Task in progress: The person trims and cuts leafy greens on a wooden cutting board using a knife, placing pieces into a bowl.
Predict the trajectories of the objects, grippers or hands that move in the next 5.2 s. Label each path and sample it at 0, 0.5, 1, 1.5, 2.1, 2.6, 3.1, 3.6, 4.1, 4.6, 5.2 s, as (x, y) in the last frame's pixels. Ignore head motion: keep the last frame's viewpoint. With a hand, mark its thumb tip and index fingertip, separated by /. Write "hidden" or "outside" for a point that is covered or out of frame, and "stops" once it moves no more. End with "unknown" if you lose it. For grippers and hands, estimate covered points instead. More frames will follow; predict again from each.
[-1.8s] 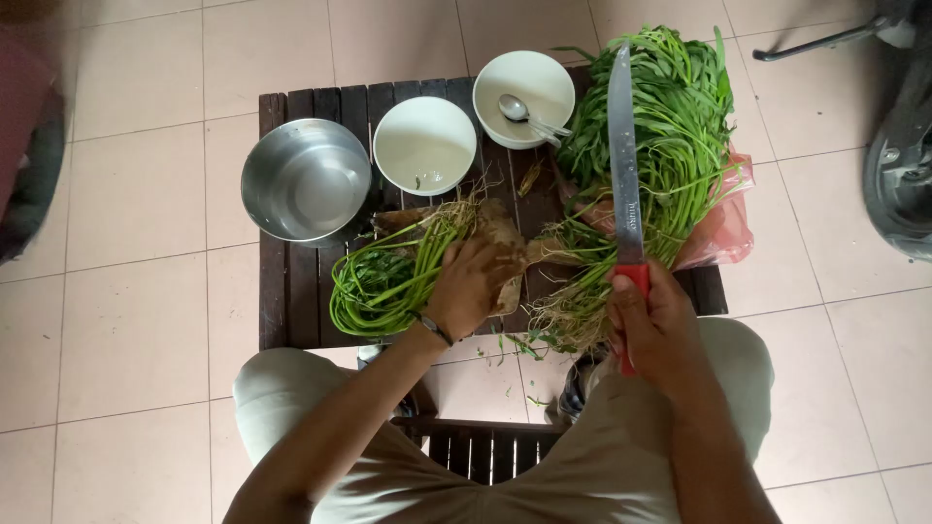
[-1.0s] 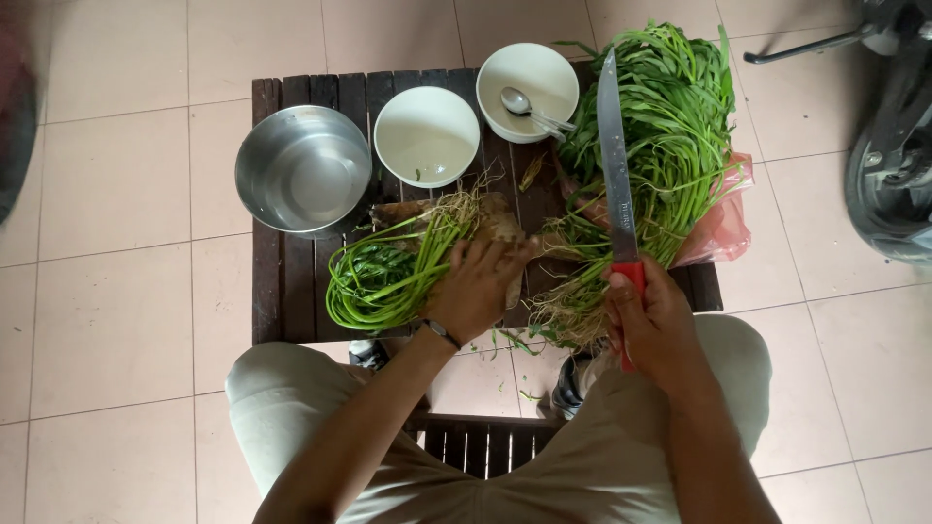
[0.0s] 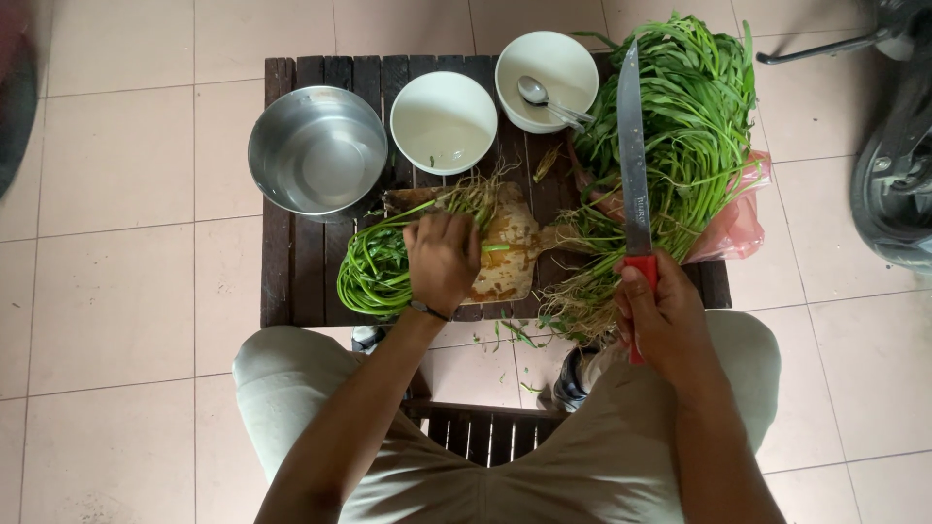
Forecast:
red-handled kitchen knife: (635, 202) (632, 202) (535, 262) (526, 260) (526, 265) (523, 271) (532, 259) (534, 232) (548, 201) (533, 203) (522, 212)
left hand: (474, 229)/(470, 222) (485, 244)/(491, 231) (497, 254)/(504, 245) (500, 256)/(508, 247) (498, 252)/(508, 243) (499, 245)/(504, 234) (485, 237)/(488, 223) (469, 259)/(433, 209) (478, 263)/(462, 217) (470, 248)/(474, 235) (484, 268)/(478, 245)
right hand: (625, 272)/(617, 273) (622, 273)/(616, 271) (543, 303)/(553, 311) (533, 304)/(544, 313) (534, 318)/(544, 321) (527, 322)/(537, 325) (529, 308)/(539, 320) (513, 300)/(534, 294) (512, 277)/(540, 248) (496, 270)/(514, 247) (487, 276)/(497, 246)

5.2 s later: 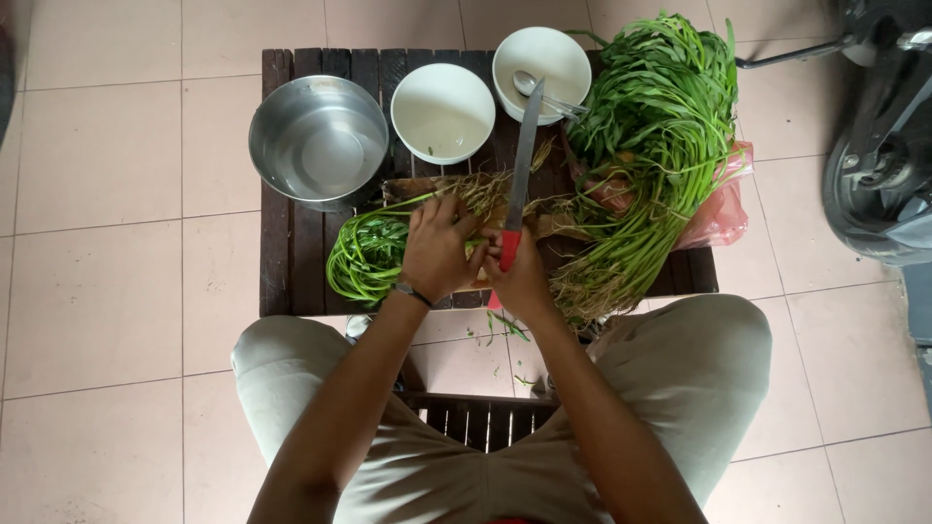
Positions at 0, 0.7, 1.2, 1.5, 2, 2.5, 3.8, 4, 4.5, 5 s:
red-handled kitchen knife: (517, 195) (542, 238) (531, 268) (528, 269) (522, 270) (554, 244) (527, 254) stops
left hand: (482, 248)/(477, 225) (487, 240)/(499, 231) (496, 266)/(496, 236) (492, 255)/(497, 241) (493, 255)/(495, 245) (495, 263)/(494, 245) (501, 230)/(509, 225) stops
right hand: (484, 257)/(493, 228) (540, 293)/(547, 298) (540, 315)/(544, 317) (537, 318)/(543, 321) (526, 314)/(535, 317) (549, 279)/(559, 284) (529, 305)/(542, 304) stops

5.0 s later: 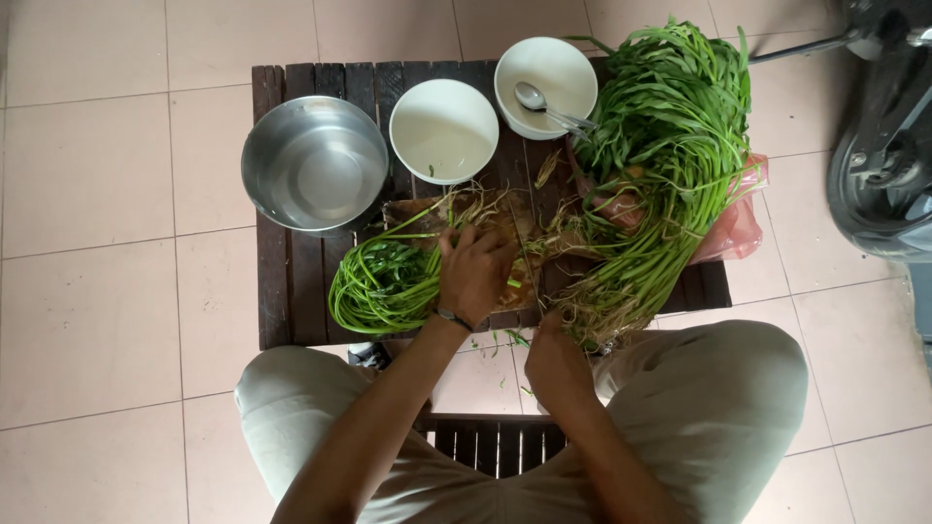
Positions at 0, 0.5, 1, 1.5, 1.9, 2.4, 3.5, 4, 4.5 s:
red-handled kitchen knife: (534, 284) (545, 275) (546, 269) (521, 283) (534, 282) (571, 271) (528, 279) (539, 276) (541, 277)
left hand: (509, 257)/(516, 251) (512, 255)/(512, 246) (474, 243)/(472, 229) (495, 226)/(500, 214) (498, 223)/(498, 214) (516, 249)/(515, 246) (501, 254)/(509, 248) (500, 263)/(497, 260) (478, 250)/(466, 237)
right hand: (538, 334)/(548, 331) (540, 318)/(551, 322) (537, 315)/(549, 318) (521, 337)/(526, 337) (535, 336)/(539, 342) (556, 320)/(557, 322) (530, 314)/(536, 319) (535, 319)/(546, 320) (532, 319)/(546, 319)

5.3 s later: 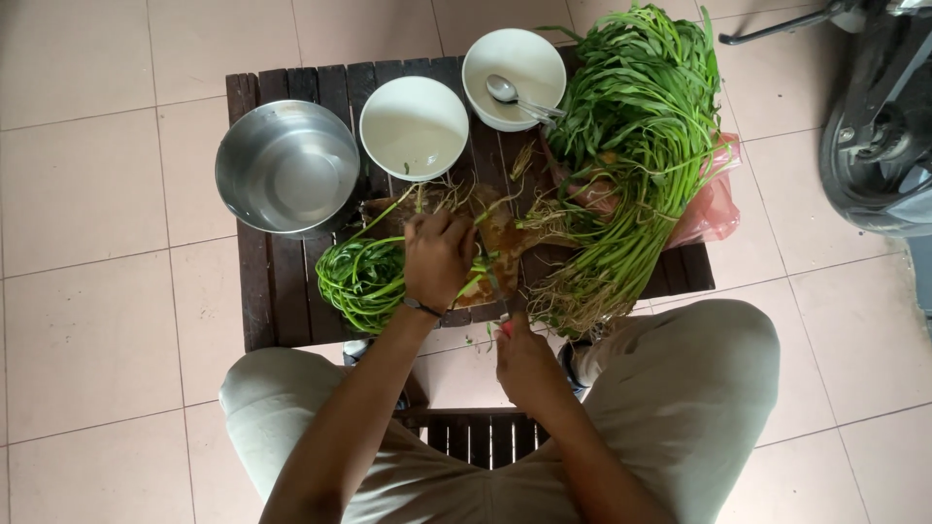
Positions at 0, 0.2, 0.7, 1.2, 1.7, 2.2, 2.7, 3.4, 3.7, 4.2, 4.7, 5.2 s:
red-handled kitchen knife: (495, 284) (513, 283) (550, 268) (521, 268) (521, 272) (520, 269) (532, 256) (509, 269) (491, 281) (531, 263) (524, 267) (491, 294)
left hand: (472, 230)/(470, 224) (478, 235)/(477, 228) (483, 242)/(487, 237) (482, 241)/(495, 229) (480, 239)/(492, 230) (476, 245)/(491, 238) (464, 235)/(459, 224) (449, 225)/(446, 215) (463, 223)/(463, 211) (466, 224)/(468, 214) (446, 239)/(446, 235) (471, 234)/(472, 228)
right hand: (498, 335)/(508, 332) (514, 332)/(523, 335) (550, 317)/(560, 321) (527, 316)/(541, 316) (531, 324)/(546, 325) (527, 308)/(538, 308) (532, 302)/(546, 300) (514, 324)/(526, 326) (493, 329)/(506, 325) (522, 310)/(534, 314) (521, 317)/(536, 320) (493, 334)/(504, 324)

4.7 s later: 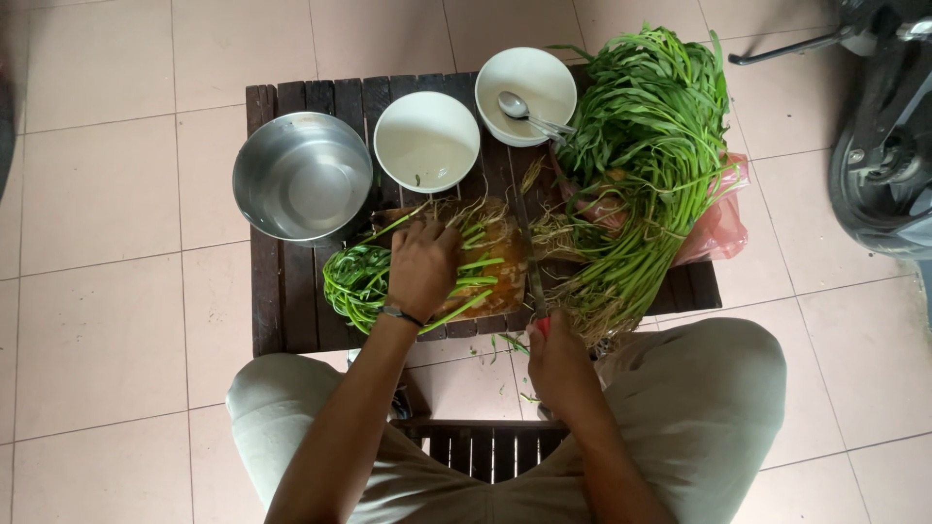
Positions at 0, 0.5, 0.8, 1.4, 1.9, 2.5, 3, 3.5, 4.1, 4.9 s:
red-handled kitchen knife: (533, 277) (500, 302) (537, 280) (517, 289) (514, 286) (527, 275) (499, 289) (545, 273) (514, 283) (510, 275)
left hand: (456, 247)/(456, 243) (481, 242)/(483, 237) (482, 240)/(482, 237) (486, 248)/(486, 238) (484, 253)/(489, 245) (458, 256)/(453, 245) (448, 235)/(449, 229) (474, 243)/(474, 238) (486, 256)/(490, 248) (480, 259)/(486, 249)
right hand: (529, 326)/(544, 330) (501, 342)/(512, 332) (532, 328)/(544, 331) (520, 344)/(531, 338) (516, 326)/(526, 327) (521, 326)/(537, 325) (499, 337)/(508, 340) (520, 313)/(522, 317) (516, 337)/(528, 332) (514, 319)/(524, 317)

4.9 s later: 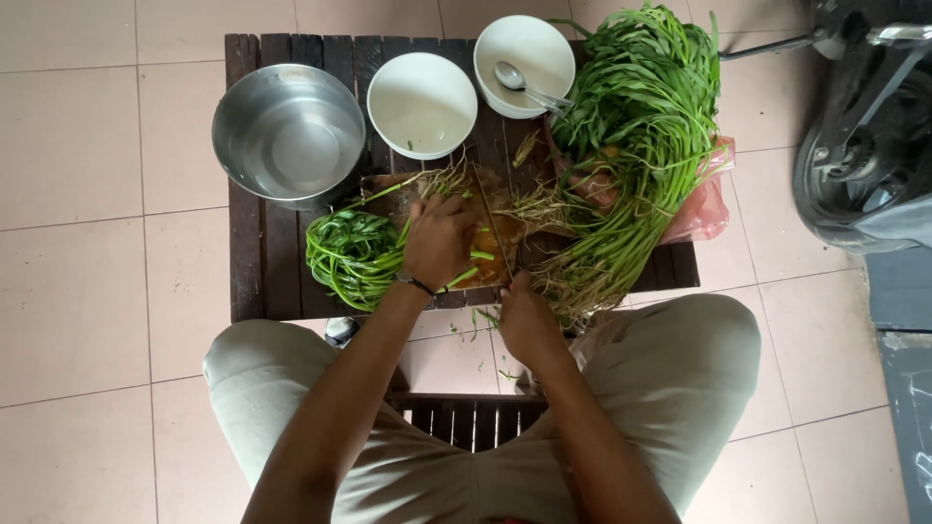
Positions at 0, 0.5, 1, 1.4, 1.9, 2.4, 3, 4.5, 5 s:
red-handled kitchen knife: (501, 250) (523, 251) (495, 268) (475, 268) (538, 247) (507, 265) (502, 255) (488, 265) (476, 265)
left hand: (473, 232)/(479, 222) (444, 210)/(436, 191) (420, 217)/(420, 225) (440, 195)/(442, 177) (467, 215)/(467, 212) (473, 232)/(486, 222) (478, 232)/(486, 223) (422, 207)/(410, 194) (438, 206)/(438, 191)
right hand: (503, 293)/(513, 292) (516, 294)/(529, 295) (501, 318)/(511, 316) (479, 320)/(490, 311) (522, 295)/(528, 297) (505, 311)/(516, 305) (505, 303)/(513, 303) (491, 316)/(502, 312) (473, 308)/(486, 297)

